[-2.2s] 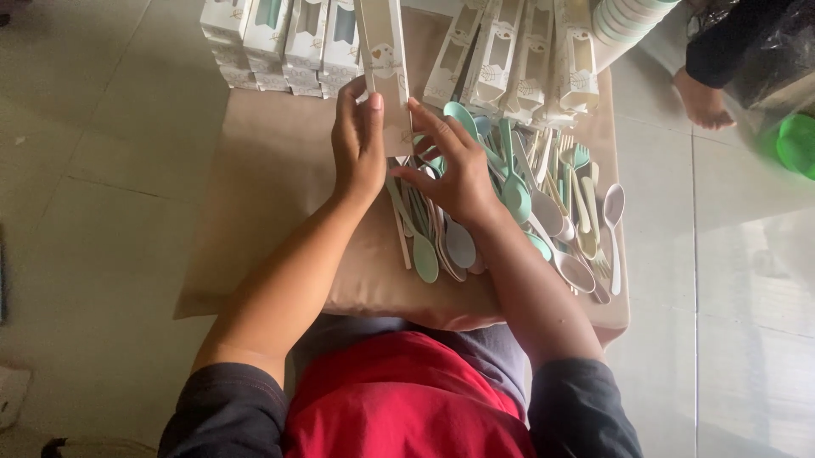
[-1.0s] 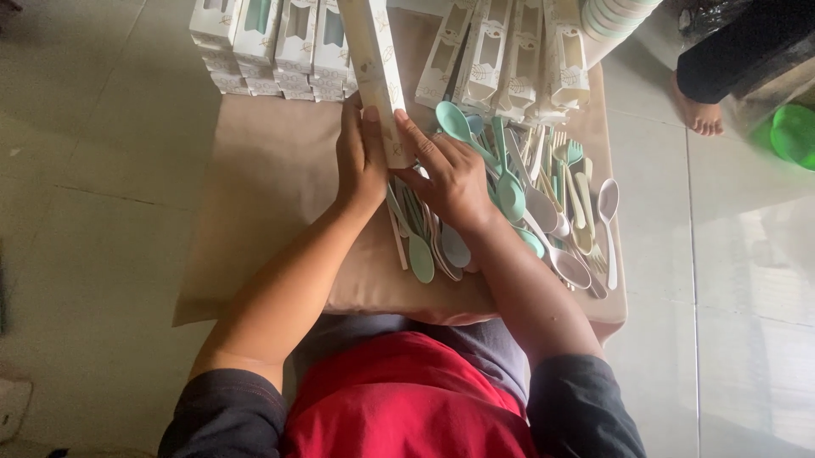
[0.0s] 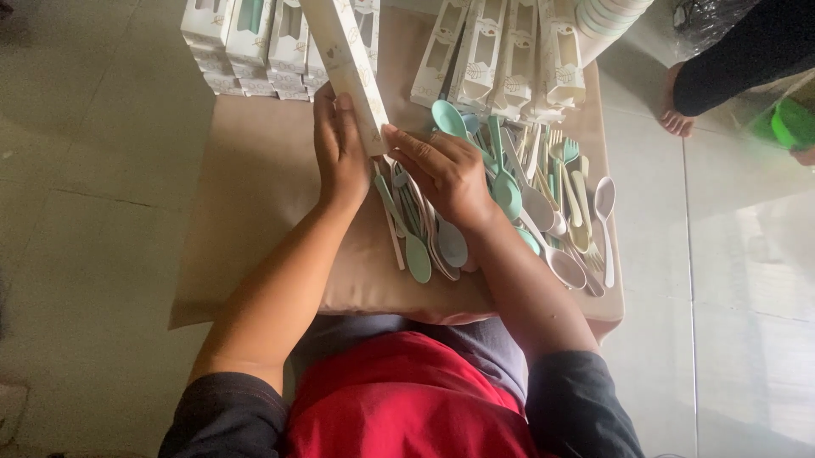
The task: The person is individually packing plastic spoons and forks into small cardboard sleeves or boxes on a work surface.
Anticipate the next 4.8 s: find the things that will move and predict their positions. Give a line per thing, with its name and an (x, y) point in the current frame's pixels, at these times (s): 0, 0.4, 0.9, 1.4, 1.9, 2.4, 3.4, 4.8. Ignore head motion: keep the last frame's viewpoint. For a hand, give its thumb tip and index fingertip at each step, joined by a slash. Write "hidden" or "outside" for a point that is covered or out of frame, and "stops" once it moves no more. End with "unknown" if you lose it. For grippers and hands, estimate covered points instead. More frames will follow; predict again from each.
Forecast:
white cardboard window box: (348, 70) (337, 72) (344, 81) (358, 82) (360, 85) (365, 90) (360, 87) (445, 75)
light blue plastic fork: hidden hidden hidden hidden (459, 138) (432, 164) (441, 168) outside
left hand: (341, 100)/(351, 89) (334, 103)/(344, 89) (342, 101)/(345, 106) (357, 107)/(353, 88) (356, 108)/(355, 88) (358, 107)/(359, 91) (356, 105)/(357, 91) (409, 125)/(410, 107)
right hand: (393, 151)/(392, 131) (638, 93)/(641, 65) (502, 153)/(493, 145) (445, 173)/(446, 148) (455, 126)/(452, 93) (423, 209)/(436, 174) (442, 169)/(437, 167) outside

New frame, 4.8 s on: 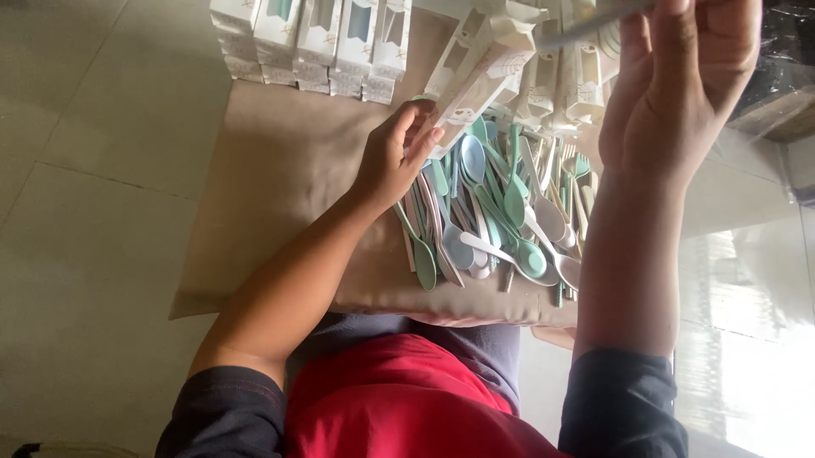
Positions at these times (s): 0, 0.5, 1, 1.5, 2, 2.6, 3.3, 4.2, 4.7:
white cardboard window box: (479, 84) (484, 89) (444, 109) (423, 93) (427, 99) (422, 90) (426, 94) (429, 94) (448, 110)
light blue plastic fork: (605, 19) (533, 53) (457, 94) (422, 71) hidden hidden hidden hidden hidden
blue-grey plastic chopstick: hidden hidden hidden hidden hidden hidden hidden (564, 83) (615, 101)
left hand: (438, 130)/(439, 112) (429, 136)/(430, 126) (429, 129)/(424, 121) (410, 118)/(408, 110) (417, 121)/(414, 118) (410, 119)/(407, 117) (406, 118)/(405, 109) (413, 124)/(412, 115) (431, 134)/(423, 134)
right hand: outside (528, 59)/(534, 43) (485, 112)/(510, 57) (458, 158)/(453, 151) (431, 112)/(445, 84) (464, 160)/(460, 148) (460, 180)/(455, 147) (534, 127)/(531, 92) (573, 92)/(564, 76)

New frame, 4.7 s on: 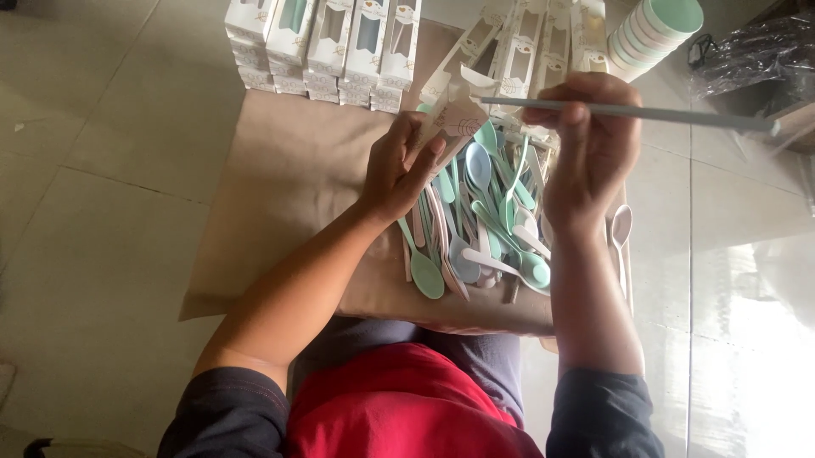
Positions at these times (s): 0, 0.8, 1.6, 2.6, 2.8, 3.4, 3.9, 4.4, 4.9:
white cardboard window box: (455, 120) (449, 115) (442, 111) stops
blue-grey plastic chopstick: (618, 112) (503, 84) hidden hidden hidden hidden hidden hidden hidden
blue-grey plastic chopstick: hidden hidden hidden hidden hidden hidden hidden (631, 119) (565, 123)
left hand: (436, 144)/(430, 143) (435, 141)/(429, 143) (426, 134)/(427, 131) stops
right hand: (576, 104)/(567, 88) (492, 87)/(531, 60) (500, 128)/(488, 135) (464, 184)/(465, 181) (458, 185)/(462, 179) (460, 189)/(457, 168) (460, 184)/(456, 143) (688, 118)/(793, 125) (605, 111)/(658, 125)

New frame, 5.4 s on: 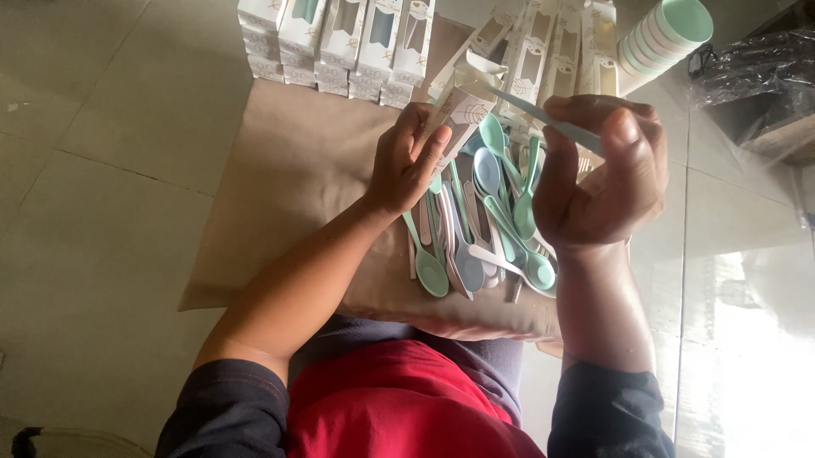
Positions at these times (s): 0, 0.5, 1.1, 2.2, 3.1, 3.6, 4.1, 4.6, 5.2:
white cardboard window box: (460, 112) (461, 117) (456, 115) (459, 129) (449, 127) stops
blue-grey plastic chopstick: (558, 125) (547, 57) hidden hidden hidden hidden hidden hidden hidden
left hand: (442, 130)/(441, 131) (443, 134)/(440, 135) (441, 137)/(431, 87) (435, 140)/(443, 107) (430, 135)/(436, 103) (433, 136)/(433, 103) (434, 135)/(438, 99) (427, 140)/(442, 97) (424, 138)/(435, 96)
right hand: (573, 116)/(630, 117) (557, 59)/(622, 2) (458, 116)/(474, 95) (463, 121)/(467, 95) (472, 104)/(463, 91) (464, 119)/(463, 104) (466, 118)/(460, 108) (464, 115)/(454, 104) (485, 116)/(473, 105)

